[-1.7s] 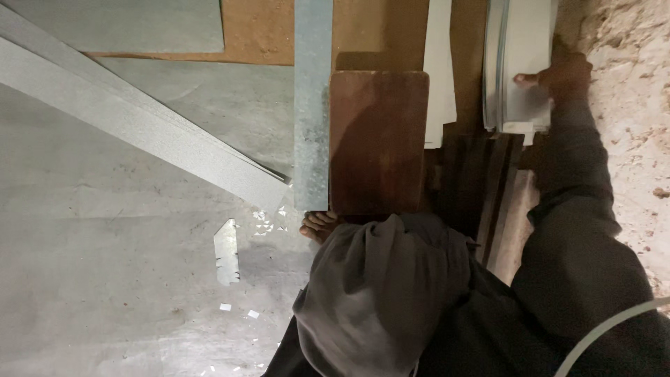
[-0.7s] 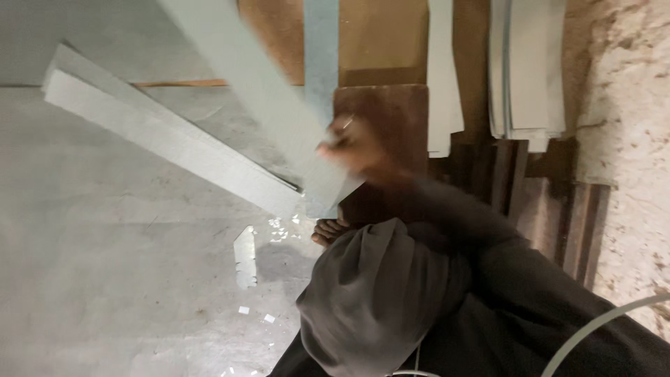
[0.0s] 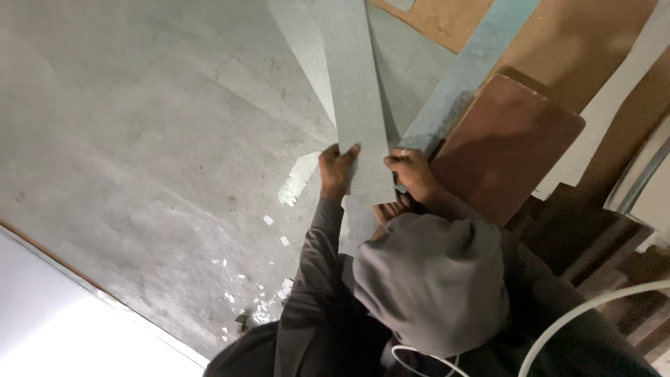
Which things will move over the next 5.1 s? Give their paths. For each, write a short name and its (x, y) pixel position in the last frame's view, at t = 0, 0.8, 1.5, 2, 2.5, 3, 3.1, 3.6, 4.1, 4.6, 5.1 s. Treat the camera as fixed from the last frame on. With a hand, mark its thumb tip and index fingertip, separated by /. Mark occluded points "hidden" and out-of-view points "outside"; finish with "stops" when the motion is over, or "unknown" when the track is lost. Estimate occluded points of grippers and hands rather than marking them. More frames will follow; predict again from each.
long sheet metal strips: (354, 89) (336, 81) (346, 15) outside (291, 46) (308, 69) (312, 67) (307, 174) (180, 195) (134, 236) (144, 232)
long sheet metal strip: hidden hidden outside outside (361, 44) (325, 65) hidden hidden hidden hidden hidden
left hand: (356, 145)/(351, 152) (355, 141)/(331, 144) (376, 153)/(330, 134) (338, 130)/(290, 104) (336, 135)/(302, 128) (353, 155)/(316, 141) (354, 163)/(308, 148) (280, 316)/(268, 271) (270, 236)/(233, 228) (238, 221)/(206, 221) (241, 223)/(208, 228)
right hand: (385, 158)/(384, 164) (400, 150)/(397, 146) (664, 179)/outside (610, 140)/(617, 139) (386, 125)/(392, 127) (356, 139)/(346, 133) (350, 151)/(340, 147) (328, 102)/(305, 125) (85, 339)/(57, 316) outside outside

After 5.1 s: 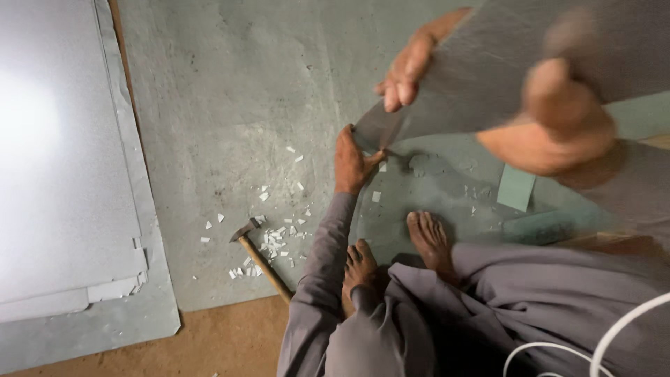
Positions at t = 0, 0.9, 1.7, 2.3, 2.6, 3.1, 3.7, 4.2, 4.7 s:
long sheet metal strips: (502, 68) (444, 124) (422, 154) (415, 150) (415, 150) (408, 157) (418, 155) stops
large metal tin snips: (318, 273) (318, 273) (318, 273) (318, 273) (318, 273) (326, 307) (316, 229) (321, 218) (322, 217)
left hand: (383, 152)/(350, 125) (341, 193)/(333, 181) (326, 203)/(318, 202) (339, 216)/(322, 196) (342, 215)/(325, 193) (344, 353)/(331, 342) (311, 293)/(314, 283) (310, 284)/(313, 274) (321, 258)/(303, 265)
right hand: (548, 81)/(425, 75) (378, 202)/(360, 158) (375, 209)/(350, 166) (350, 209)/(327, 177) (352, 205)/(334, 176) (351, 206)/(334, 177) (353, 207)/(338, 181) stops

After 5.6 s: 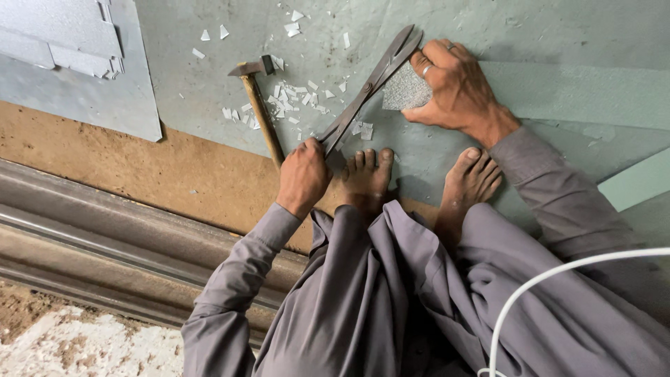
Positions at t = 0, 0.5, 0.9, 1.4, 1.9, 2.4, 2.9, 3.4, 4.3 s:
long sheet metal strips: (550, 92) (549, 94) (560, 97) (600, 83) (606, 86) (596, 81) (585, 71) (581, 68) (578, 75)
large metal tin snips: (363, 97) (364, 96) (366, 93) (369, 105) (391, 79) (389, 80) (387, 81) (386, 79) (365, 111)
left hand: (325, 162)/(315, 151) (320, 155)/(314, 146) (321, 157)/(317, 149) (352, 183)/(339, 178) (376, 155)/(357, 159) (370, 151)/(351, 155) (367, 144)/(352, 150) (366, 145)/(351, 150) (347, 176)/(333, 171)
right hand: (409, 109)/(418, 68) (407, 110)/(415, 73) (406, 113)/(413, 70) (430, 43)/outside (436, 47)/outside (437, 47)/(462, 5) (436, 47)/(463, 15) (436, 46)/(469, 23) (431, 47)/(459, 9)

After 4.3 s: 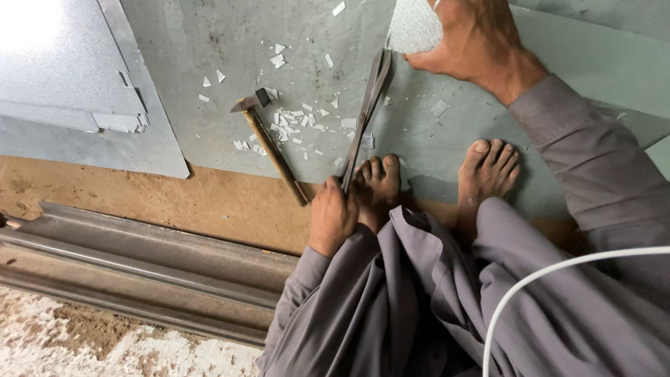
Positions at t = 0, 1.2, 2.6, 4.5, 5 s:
long sheet metal strips: (576, 52) hidden (577, 38) (582, 41) outside
large metal tin snips: (362, 124) (378, 86) (326, 5) hidden (330, 136)
left hand: (354, 189)/(340, 186) (369, 153)/(358, 159) outside unknown

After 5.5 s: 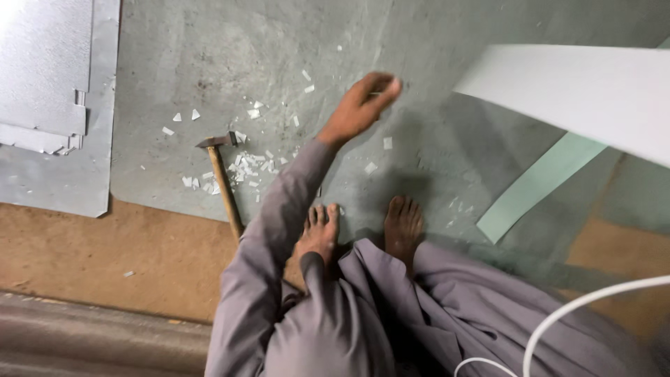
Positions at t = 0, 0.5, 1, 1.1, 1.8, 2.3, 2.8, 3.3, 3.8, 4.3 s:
long sheet metal strips: (607, 94) (532, 173) (475, 159) (475, 156) (461, 156) (467, 159) (460, 160) (457, 164) (454, 166) (452, 165)
large metal tin snips: (288, 181) (294, 178) (302, 175) (302, 175) (302, 175) (302, 175) (296, 185) (313, 171) (334, 167) (333, 165)
left hand: (392, 88)/(391, 84) (359, 132)/(357, 127) (353, 141)/(341, 139) (356, 140)/(343, 138) (348, 174)/(344, 145) (358, 172)/(355, 146) (279, 242)/(276, 225) (264, 247)/(278, 238) (282, 237)/(299, 229) (292, 221)/(280, 205)
right hand: (392, 209)/(401, 198) (396, 208)/(401, 198) (392, 174)/(411, 126) (372, 176)/(377, 120) (367, 171)/(365, 126) (373, 169)/(376, 129) (371, 179)/(374, 139) (369, 180)/(370, 142) (368, 182)/(372, 149) (368, 180)/(371, 147)

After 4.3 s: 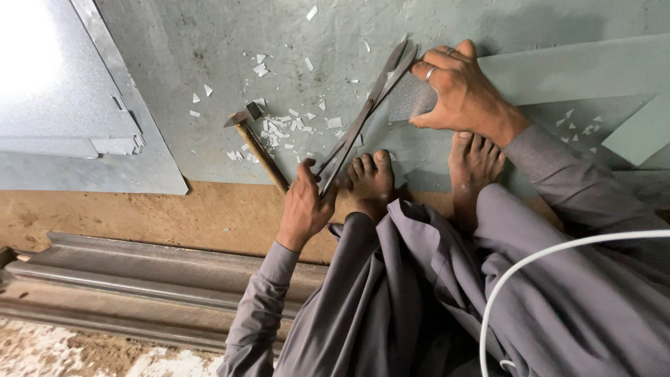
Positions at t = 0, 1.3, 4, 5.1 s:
large metal tin snips: (362, 115) (364, 112) (380, 84) (339, 128)
left hand: (331, 186)/(316, 169) (325, 184)/(319, 169) (380, 152)/(364, 174) (313, 203)/(319, 207)

